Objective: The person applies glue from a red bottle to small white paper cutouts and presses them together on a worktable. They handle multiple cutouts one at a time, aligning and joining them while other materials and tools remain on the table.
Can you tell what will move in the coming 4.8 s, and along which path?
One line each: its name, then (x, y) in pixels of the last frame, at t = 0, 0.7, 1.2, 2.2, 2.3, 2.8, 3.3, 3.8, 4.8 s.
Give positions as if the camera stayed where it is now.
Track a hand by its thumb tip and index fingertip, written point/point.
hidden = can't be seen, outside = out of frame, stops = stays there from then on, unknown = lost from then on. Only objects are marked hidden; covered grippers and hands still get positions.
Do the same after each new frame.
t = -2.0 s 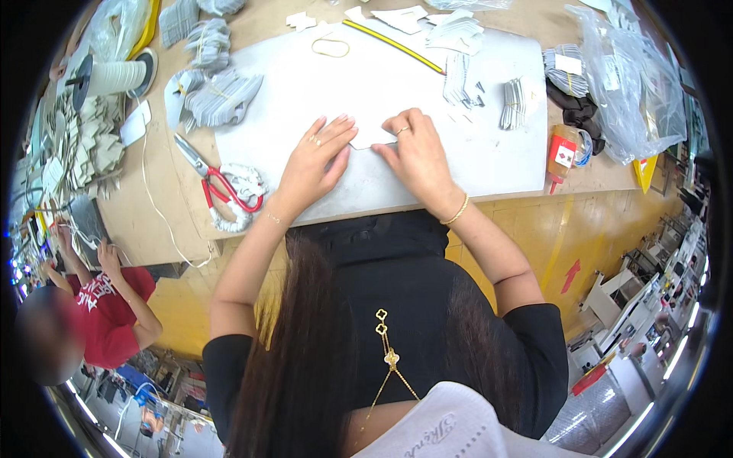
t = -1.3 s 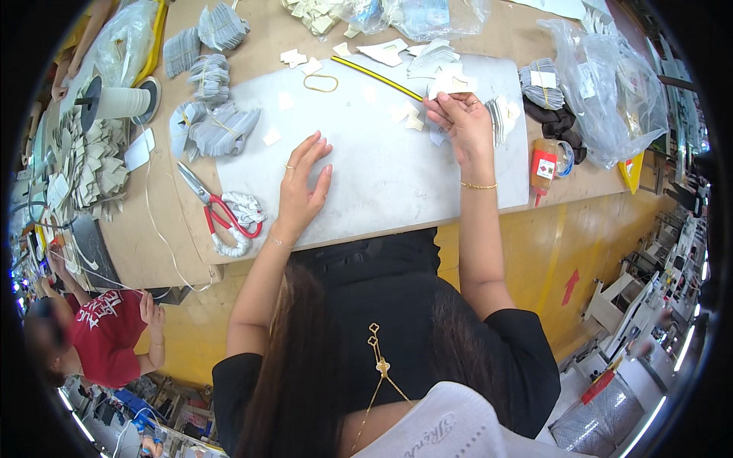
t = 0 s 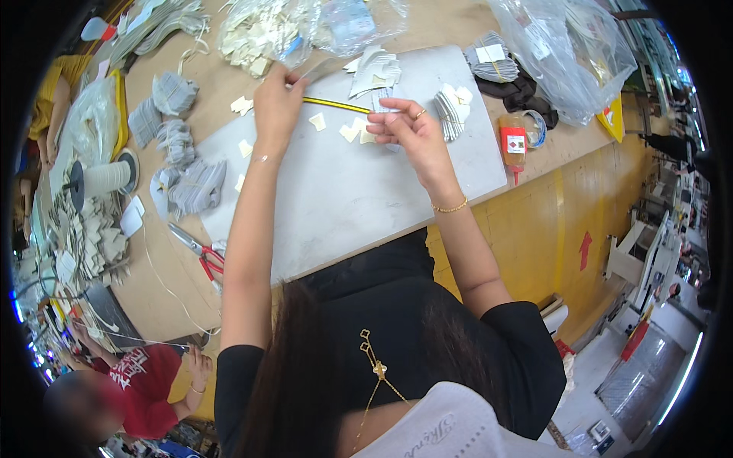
white paper cutout with window: (387, 106) (418, 129) (453, 115) (452, 105) (453, 103) (459, 109) stops
left hand: (305, 83)/(295, 80) (397, 148)/(394, 144) (430, 133)/(424, 118) (442, 110)/(435, 106) (444, 117)/(427, 111) (358, 191)/(358, 172) (256, 206)/(232, 187) (253, 193)/(232, 178) (306, 205)/(289, 184)
right hand: (389, 113)/(383, 100) (423, 128)/(421, 126) (456, 132)/(465, 106) (461, 106)/(467, 98) (462, 106)/(469, 99) (414, 128)/(419, 127) (402, 114)/(416, 99) (423, 102)/(419, 84) (345, 191)/(344, 187)

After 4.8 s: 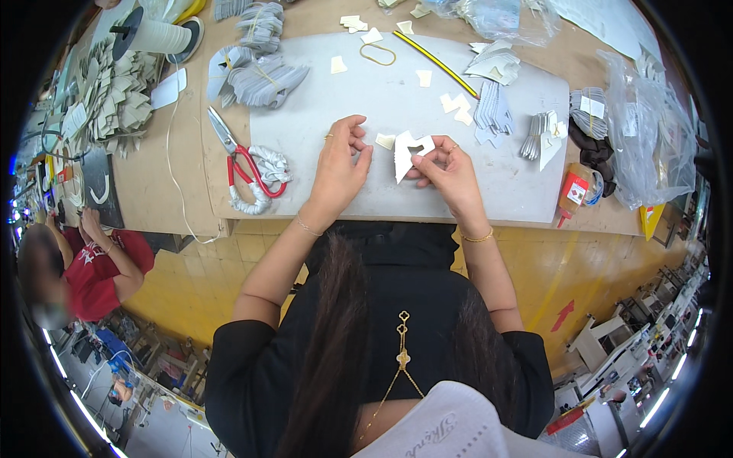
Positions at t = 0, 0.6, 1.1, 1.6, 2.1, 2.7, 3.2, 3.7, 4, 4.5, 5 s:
white paper cutout with window: (410, 152) (422, 140) (444, 137) (443, 134) (437, 131) (430, 126) (423, 154) (416, 154) (411, 159) (419, 164) (432, 172)
glue bottle with red label and nozzle: (574, 191) (574, 191) (574, 191) (574, 191) (574, 191) (574, 191) (574, 191) (574, 191) (574, 191) (592, 198) (540, 165)
small cream patch: (385, 141) (385, 141) (350, 95) stops
small cream patch: hidden hidden (348, 21) (348, 21) (347, 20) (348, 16) (396, 119) (390, 125) (390, 125) (390, 125) hidden
left hand: (369, 150)/(363, 121) (374, 153)/(369, 126) (354, 107)/(344, 80) (357, 85)/(350, 76) (348, 23)/(339, 13) (338, 13)/(336, 9) (386, 112)/(390, 108) (405, 148)/(405, 155) (399, 160)/(396, 158) (400, 156)/(402, 162) (398, 157)/(392, 166)
right hand: (415, 155)/(413, 151) (426, 141)/(432, 131) (449, 140)/(452, 128) (447, 137)/(447, 126) (443, 134)/(444, 121) (441, 128)/(440, 117) (435, 149)/(434, 142) (432, 171)/(432, 164) (552, 171)/(580, 171) (600, 191)/(603, 186) (571, 208)/(554, 127)

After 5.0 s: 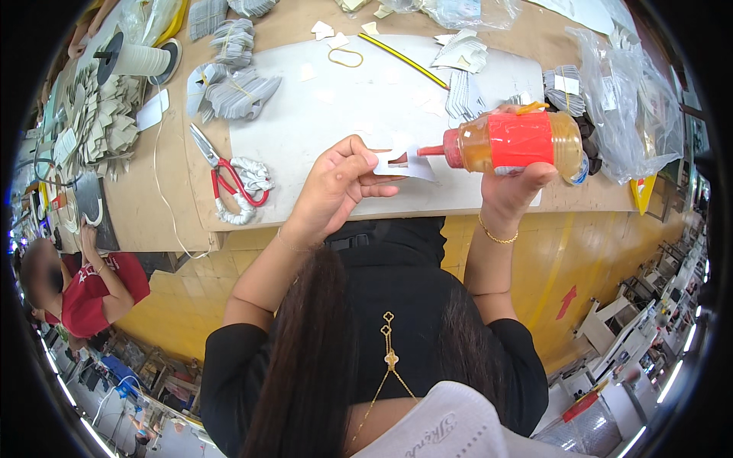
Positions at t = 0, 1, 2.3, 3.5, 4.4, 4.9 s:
white paper cutout with window: (405, 164) (411, 165) (434, 162) (417, 175) (429, 162) (416, 151)
glue bottle with red label and nozzle: (512, 143) (527, 136) (521, 93) (500, 121) (524, 100) (521, 116)
left hand: (369, 153)/(365, 162) (380, 155)/(375, 162) (412, 193)/(419, 135) (410, 198)/(421, 143) (404, 193)/(416, 136) (403, 186)/(410, 125)
right hand: (548, 180)/(525, 105) (553, 158)/(554, 106) (575, 88)/(528, 55) (508, 134)/(504, 65) (537, 114)/(526, 58) (523, 138)/(522, 67)

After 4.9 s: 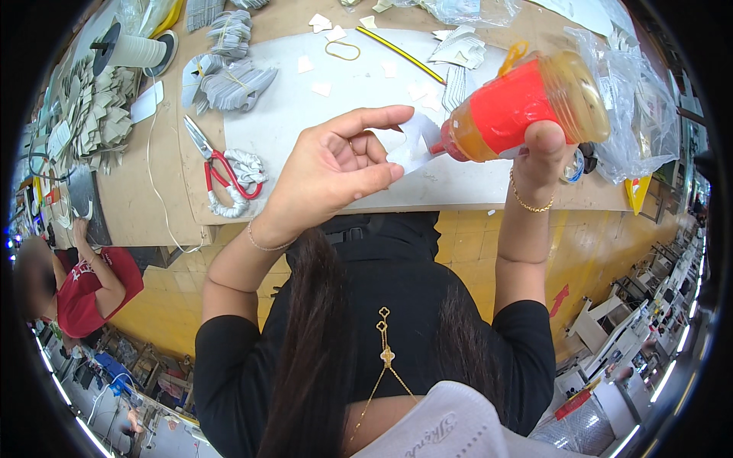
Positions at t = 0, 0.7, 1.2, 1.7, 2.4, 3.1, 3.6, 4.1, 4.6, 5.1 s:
white paper cutout with window: (413, 143) (423, 135) (428, 137) (417, 108) (419, 109) (428, 116) (435, 128) (436, 128) (437, 134) (440, 137)
glue bottle with red label and nozzle: (521, 109) (542, 129) (551, 131) (553, 158) (554, 145) (555, 188) (553, 125) (540, 135) (565, 142) (537, 137)
left hand: (399, 178)/(407, 117) (404, 168)/(402, 104) (403, 168)/(404, 104) (398, 144)/(407, 90) (399, 141)/(408, 91) (406, 149)/(403, 92) (415, 166)/(416, 98) (417, 165)/(423, 99) (418, 166)/(418, 106) (419, 172)/(423, 114)
right hand: (522, 131)/(521, 62) (581, 154)/(555, 91) (626, 159)/(555, 86) (619, 139)/(527, 132) (600, 117)/(537, 128) (592, 235)/(538, 138) (604, 152)/(555, 82) (598, 167)/(526, 85) (624, 186)/(572, 99) (600, 154)/(532, 86)

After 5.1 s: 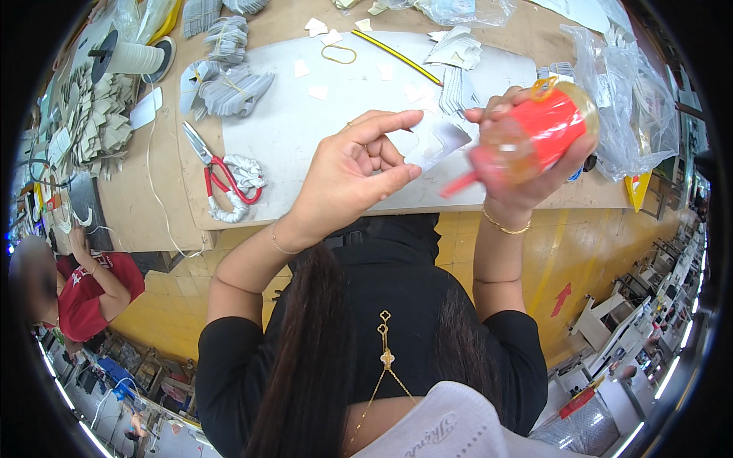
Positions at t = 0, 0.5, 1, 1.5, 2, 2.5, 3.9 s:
white paper cutout with window: (436, 140) (405, 149) (402, 156) (434, 132) (433, 126) (383, 123) (367, 130)
glue bottle with red label and nozzle: (534, 137) (529, 174) (535, 173) stops
small cream patch: hidden (311, 24) (311, 24) (312, 25) (320, 29) (296, 22) hidden
left hand: (416, 174)/(420, 117) (389, 174)/(391, 131) (383, 175)/(392, 136) (308, 34)/(302, 22) (317, 21)/(311, 19) (286, 9)/(282, 15) (341, 157)/(346, 129)
right hand: (598, 153)/(528, 86) (518, 161)/(539, 147) (427, 166)/(433, 156) (441, 138)/(448, 132) (442, 132)/(448, 127) (393, 117)/(396, 107) (377, 125)/(384, 119)

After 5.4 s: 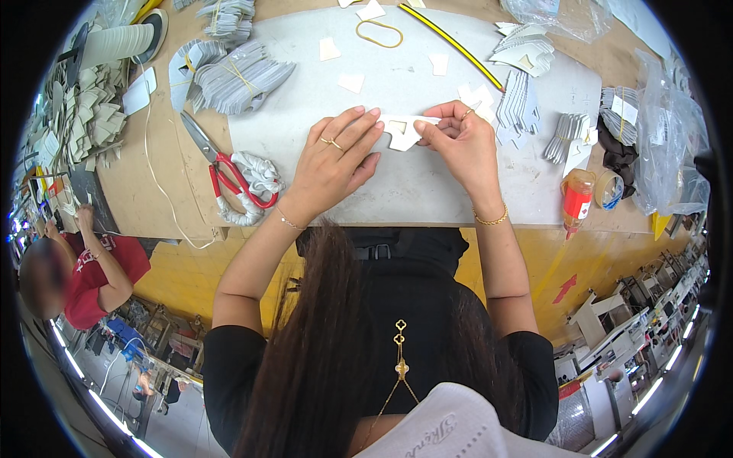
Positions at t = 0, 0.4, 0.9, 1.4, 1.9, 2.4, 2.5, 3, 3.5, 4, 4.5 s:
right hand: (417, 123)/(425, 119) (418, 123)/(424, 119) (415, 126)/(425, 117) (416, 125)/(425, 113) (418, 122)/(427, 107) (417, 120)/(426, 107) (417, 120)/(426, 106) (417, 119)/(426, 104) (405, 114)/(413, 107) (404, 113)/(412, 109) (420, 125)/(411, 115)

